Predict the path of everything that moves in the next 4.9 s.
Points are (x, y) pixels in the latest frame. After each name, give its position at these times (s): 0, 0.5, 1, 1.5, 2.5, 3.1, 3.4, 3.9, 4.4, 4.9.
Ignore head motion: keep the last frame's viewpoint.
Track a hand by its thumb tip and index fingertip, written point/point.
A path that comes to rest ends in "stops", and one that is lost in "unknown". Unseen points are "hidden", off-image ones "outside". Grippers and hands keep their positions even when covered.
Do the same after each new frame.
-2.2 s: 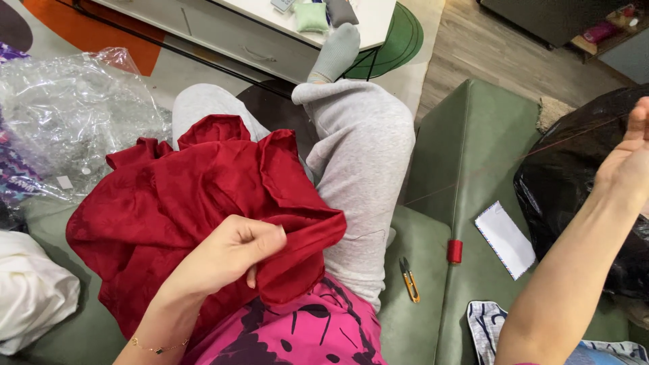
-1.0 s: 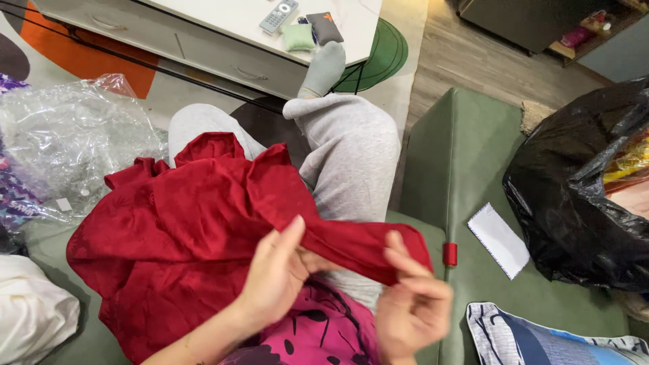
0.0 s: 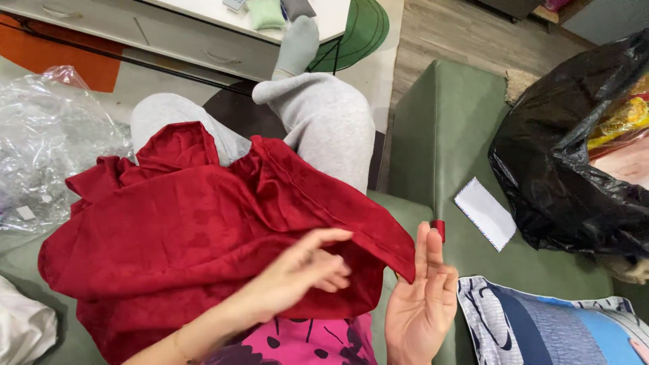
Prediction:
red satin garment: (208, 238) (195, 234) stops
sewing needle with red thread: hidden (356, 269) (326, 252) (323, 253) (326, 263) (323, 259) (320, 262) stops
left hand: (335, 256)/(346, 230) (321, 245)/(322, 213) (317, 255)/(319, 233) (318, 259)/(319, 233) (320, 268)/(318, 240) (311, 258)/(311, 227) (309, 259)/(308, 228) (312, 266)/(313, 233) (310, 268)/(309, 236) (310, 267)/(309, 239)
right hand: (441, 273)/(436, 275) (364, 273)/(358, 273) (336, 266)/(334, 255) (336, 266)/(332, 257) (329, 269)/(331, 267) (332, 267)/(332, 263) (333, 272)/(324, 267) (335, 273)/(327, 271) (332, 272)/(328, 268) (337, 275)/(326, 269)

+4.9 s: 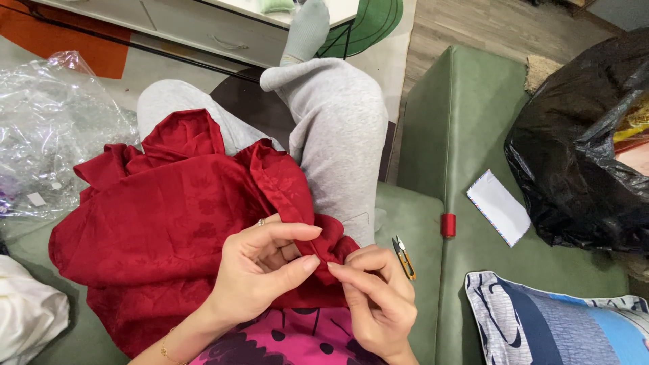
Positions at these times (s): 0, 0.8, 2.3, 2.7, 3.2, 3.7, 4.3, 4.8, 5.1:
left hand: (316, 263)/(316, 234) (317, 269)/(319, 236) (317, 274)/(317, 241) (319, 270)/(315, 231) (310, 259)/(309, 229) (312, 267)/(310, 232) (316, 272)/(311, 239) (318, 266)/(315, 229) (307, 252)/(308, 226)

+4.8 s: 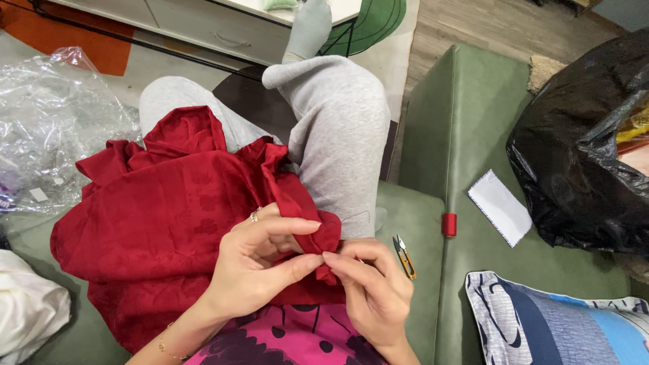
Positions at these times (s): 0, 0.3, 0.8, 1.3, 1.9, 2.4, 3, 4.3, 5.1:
red satin garment: (197, 223) (195, 224) (195, 223) (195, 224) (196, 224) (193, 226) (194, 234) (185, 231) (176, 237)
sewing needle with red thread: (322, 254) (321, 251) (319, 255) (321, 262) (321, 269) (326, 250) (337, 243) outside (604, 159)
left hand: (318, 263)/(316, 226) (307, 249)/(309, 223) (309, 257)/(306, 228) (313, 264)/(310, 227) (312, 271)/(310, 242) (317, 253)/(321, 220) (324, 251)/(326, 212) (312, 272)/(281, 276) (298, 208)/(288, 232)
right hand: (336, 261)/(328, 255) (335, 261)/(329, 253) (333, 265)/(326, 258) (332, 267)/(330, 265) (336, 266)/(330, 270) (335, 249)/(339, 245) (339, 245)/(345, 246) outside outside

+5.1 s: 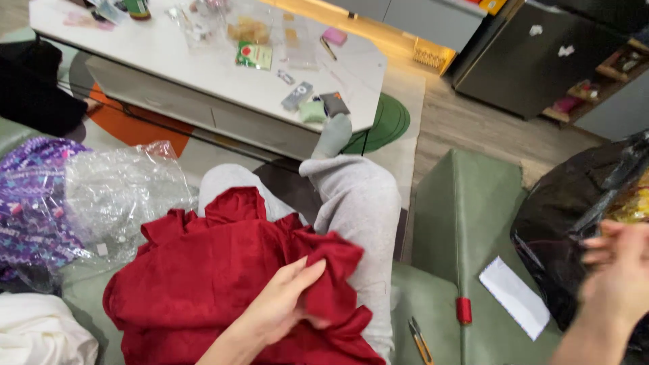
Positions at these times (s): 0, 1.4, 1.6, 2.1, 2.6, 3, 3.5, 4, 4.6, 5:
red satin garment: (231, 282) (259, 279) (258, 275) (245, 276) stops
sewing needle with red thread: (586, 246) hidden hidden hidden (347, 299) (346, 303) (346, 309) (345, 309) (346, 313) (348, 321)
left hand: (327, 267)/(318, 286) (354, 319)/(364, 286) (370, 302)/(382, 274) (340, 297)/(337, 278) (335, 307)/(335, 286) (337, 309)/(337, 284) (340, 316)/(340, 288) (338, 315)/(335, 293) (341, 319)/(336, 296) (342, 320)/(339, 279)
right hand: (628, 232)/(621, 233) (447, 347)/(442, 351) (446, 353)/(440, 358) (385, 336)/(381, 340) (353, 310)/(353, 300) (353, 314)/(352, 304) (351, 316)/(351, 310) (350, 319)/(350, 309) (348, 319)/(351, 315) (347, 323)/(359, 321)

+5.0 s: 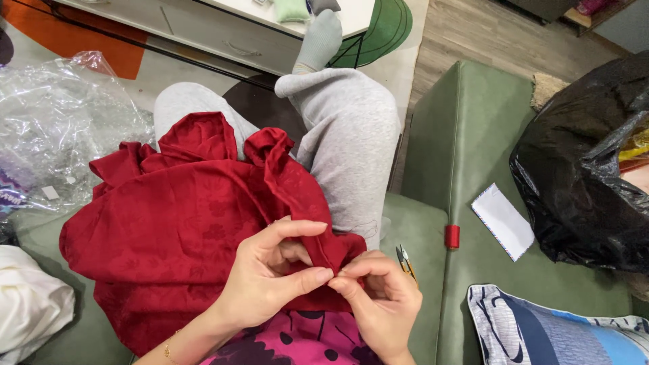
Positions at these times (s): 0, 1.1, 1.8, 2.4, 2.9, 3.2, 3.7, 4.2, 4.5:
sewing needle with red thread: (335, 276) (330, 270) (331, 281) (328, 257) (327, 265) (328, 275) (328, 280) (329, 265) (328, 261)
left hand: (327, 276)/(324, 228) (323, 272)/(322, 238) (326, 277)/(325, 234) (312, 258)/(311, 230) (315, 268)/(314, 238) (318, 276)/(319, 240) (318, 280)/(320, 242) (321, 272)/(318, 239) (311, 260)/(310, 232)
right hand: (333, 278)/(347, 276) (333, 277)/(338, 274) (326, 281)/(346, 281) (339, 268)/(335, 261) (338, 276)/(333, 269) (337, 279)/(334, 276) (338, 279)/(335, 283) (344, 272)/(335, 268) (345, 270)/(336, 263)

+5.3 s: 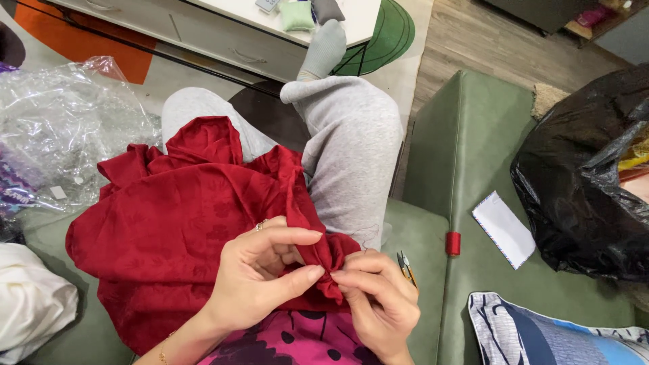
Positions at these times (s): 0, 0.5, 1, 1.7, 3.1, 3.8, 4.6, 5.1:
red satin garment: (209, 234) (210, 235) (211, 235) (212, 237) (210, 235) (199, 236) (299, 246) (297, 211)
sewing needle with red thread: (329, 273) (331, 276) (337, 258) (367, 238) (619, 142) hidden hidden hidden
left hand: (320, 273)/(317, 239) (322, 276)/(320, 244) (335, 277)/(336, 237) (335, 268)/(342, 226) (308, 272)/(299, 281) (346, 255)/(358, 256) (192, 87)/(211, 73) (166, 11)/(184, 29)
right hand: (341, 275)/(336, 273) (343, 273)/(339, 278) (338, 257)/(346, 257) (370, 239)/(376, 244) outside/(630, 153) (363, 292)/(362, 308) (640, 300)/(625, 285) (582, 266)/(567, 260)

